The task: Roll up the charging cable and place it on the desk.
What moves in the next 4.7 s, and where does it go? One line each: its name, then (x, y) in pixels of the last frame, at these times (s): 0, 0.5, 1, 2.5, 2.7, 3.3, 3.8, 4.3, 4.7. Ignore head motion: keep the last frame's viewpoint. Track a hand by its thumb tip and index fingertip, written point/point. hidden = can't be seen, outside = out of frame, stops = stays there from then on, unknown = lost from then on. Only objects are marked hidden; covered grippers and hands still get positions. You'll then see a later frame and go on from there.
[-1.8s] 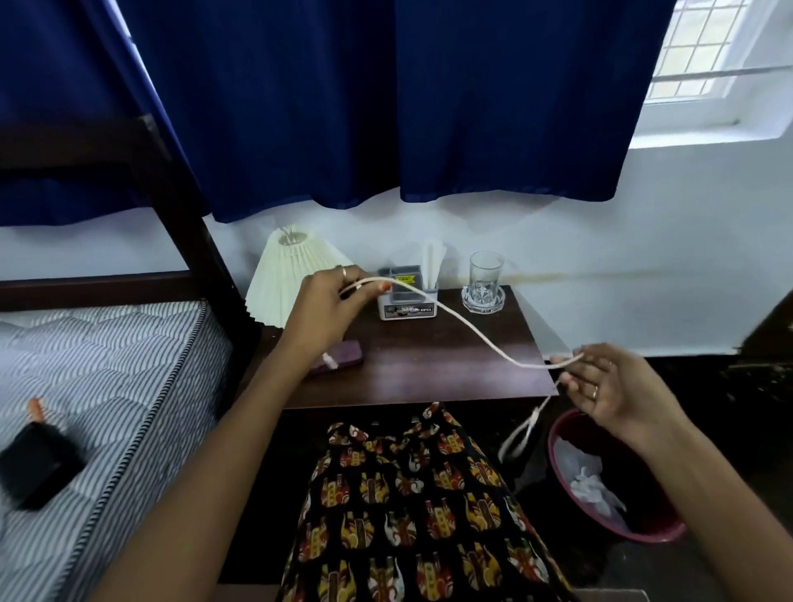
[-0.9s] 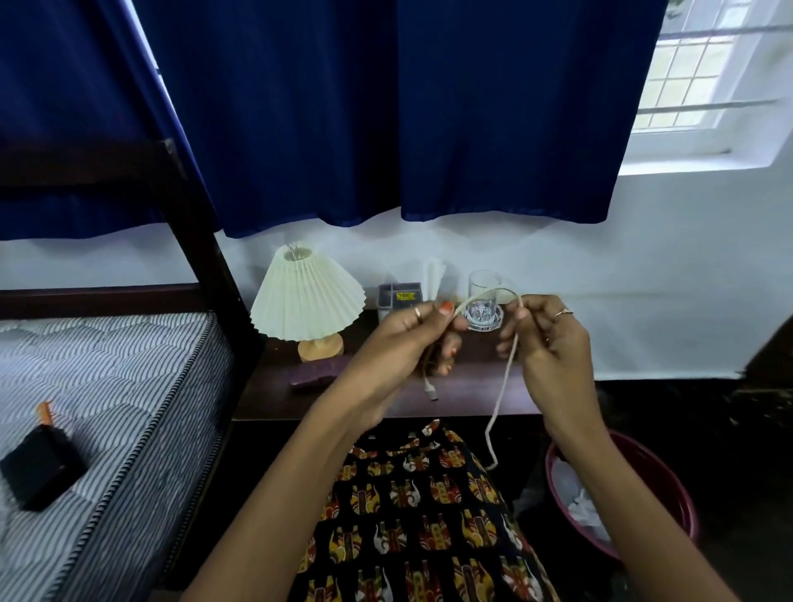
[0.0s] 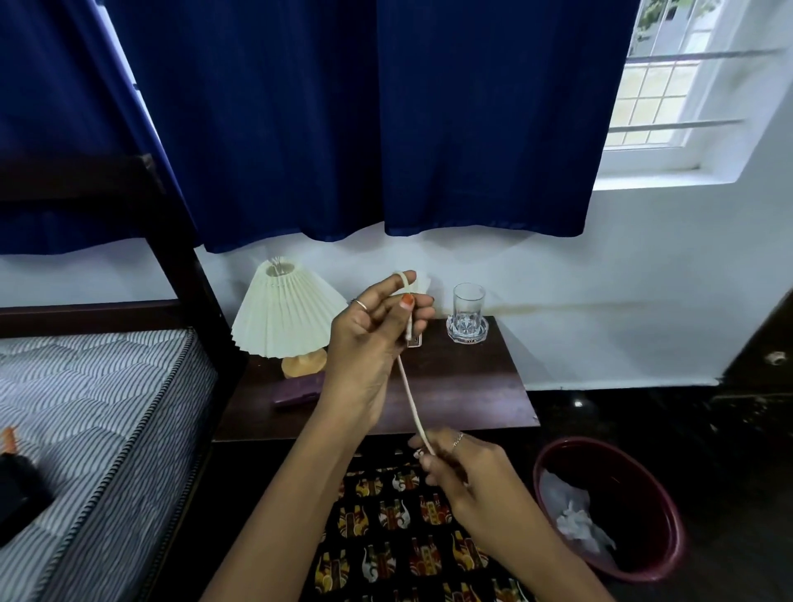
white charging cable: (408, 341) (437, 343) (433, 360) (458, 351) (452, 366) (422, 323) (428, 326) (456, 358) (457, 372)
left hand: (411, 301)/(415, 275) (431, 360)/(452, 341) (426, 339)/(469, 348) (433, 360)/(464, 391) (438, 364)/(474, 380) (406, 305)/(429, 288) (435, 321)/(444, 295) (448, 340)/(479, 374) (443, 351)/(482, 357)
right hand: (424, 449)/(405, 441) (445, 350)/(450, 341) (453, 324)/(438, 323) (430, 356)/(435, 352) (447, 338)/(450, 343) (452, 413)/(432, 415) (447, 392)/(434, 382) (458, 353)/(445, 341) (470, 338)/(457, 337)

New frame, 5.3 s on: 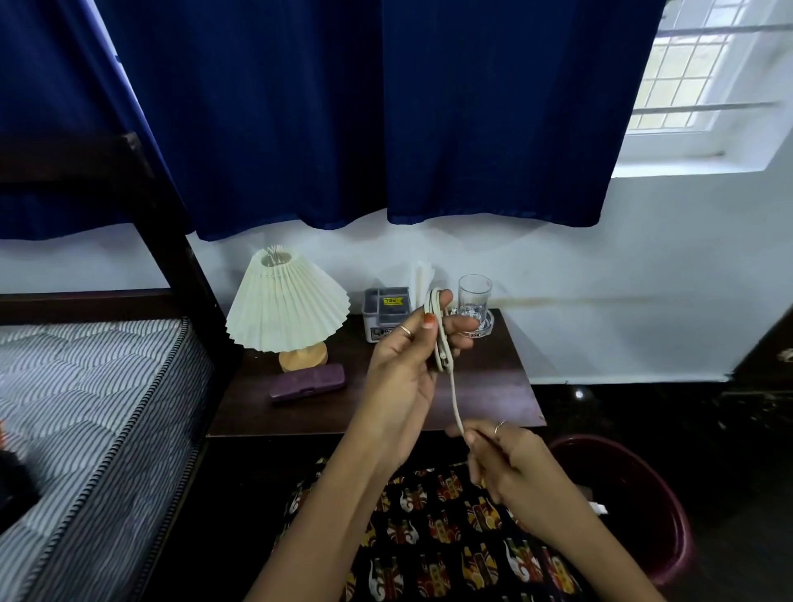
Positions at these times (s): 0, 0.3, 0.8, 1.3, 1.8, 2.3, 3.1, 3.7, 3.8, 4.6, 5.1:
white charging cable: (441, 333) (440, 335) (460, 371) (470, 380) (465, 368) (464, 365) (445, 388) (439, 383) (439, 384) (464, 380) (471, 365)
left hand: (435, 321)/(459, 298) (447, 335)/(457, 302) (459, 362)/(485, 367) (457, 355)/(491, 366) (435, 340)/(478, 339) (433, 337)/(460, 344) (420, 356)/(446, 369) (417, 358)/(439, 367) (419, 359)/(439, 366) (451, 365)/(457, 367) (459, 350)/(455, 344)
right hand: (468, 433)/(445, 432) (456, 436)/(444, 420) (469, 360)/(465, 359) (469, 333)/(458, 333) (475, 359)/(452, 345) (491, 368)/(462, 356) (465, 381)/(449, 380) (448, 403)/(440, 374) (450, 399)/(442, 367) (481, 376)/(474, 368) (490, 356)/(483, 352)

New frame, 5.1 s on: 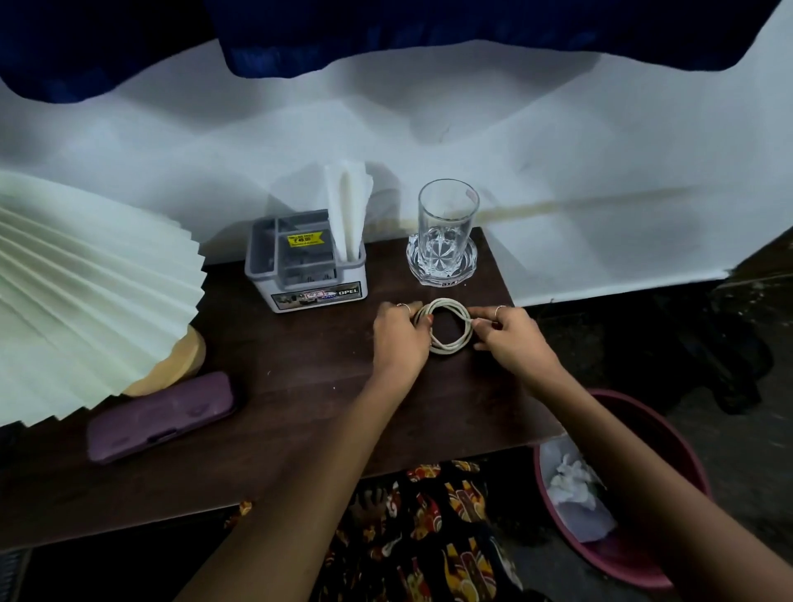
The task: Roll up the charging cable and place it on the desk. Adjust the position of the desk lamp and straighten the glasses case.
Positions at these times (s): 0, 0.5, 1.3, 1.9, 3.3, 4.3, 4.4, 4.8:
desk lamp with pleated cream shade: (81, 304) (81, 304) (81, 304) (81, 304) (79, 251) (52, 248) stops
purple glasses case: (161, 417) (161, 417) (161, 417) (158, 418) (185, 417) (183, 416) (189, 416) (228, 399)
left hand: (426, 314)/(417, 301) (427, 318)/(416, 305) (353, 372)/(342, 352) (88, 461)/(59, 436) (131, 352)/(115, 359) (137, 459)/(120, 387) (133, 452)/(119, 383) (199, 453)/(192, 378)
right hand: (475, 321)/(463, 311) (475, 313)/(469, 312) (452, 326)/(460, 298) (228, 449)/(227, 391) (182, 342)/(193, 336) (210, 469)/(193, 386) (229, 450)/(199, 386) (233, 431)/(213, 366)

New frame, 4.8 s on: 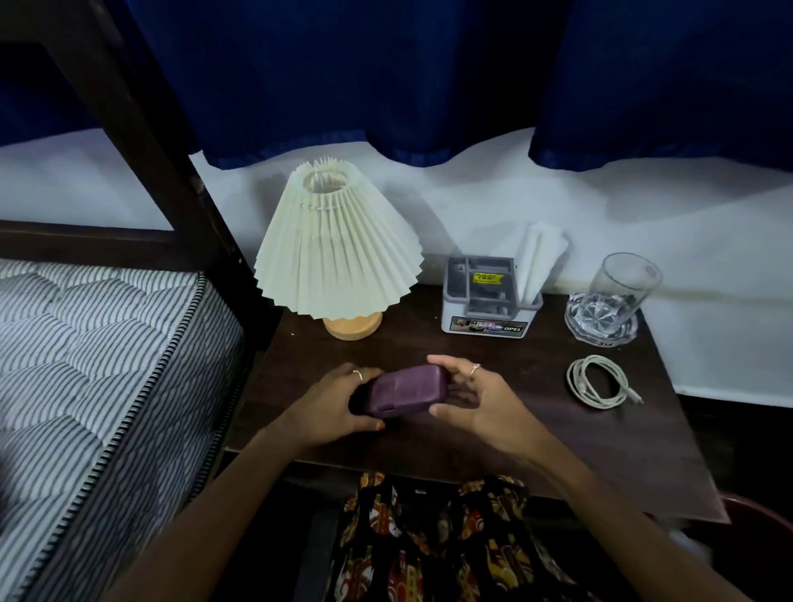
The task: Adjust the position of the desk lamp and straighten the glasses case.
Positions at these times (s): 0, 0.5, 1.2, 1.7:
purple glasses case: (406, 390) (455, 354) (439, 373) (436, 363)
left hand: (383, 425)/(382, 365) (489, 395)/(463, 349) (421, 389)/(406, 348) (417, 379)/(398, 331)
right hand: (429, 413)/(425, 358) (485, 418)/(490, 370) (476, 396)/(474, 351) (470, 385)/(474, 341)

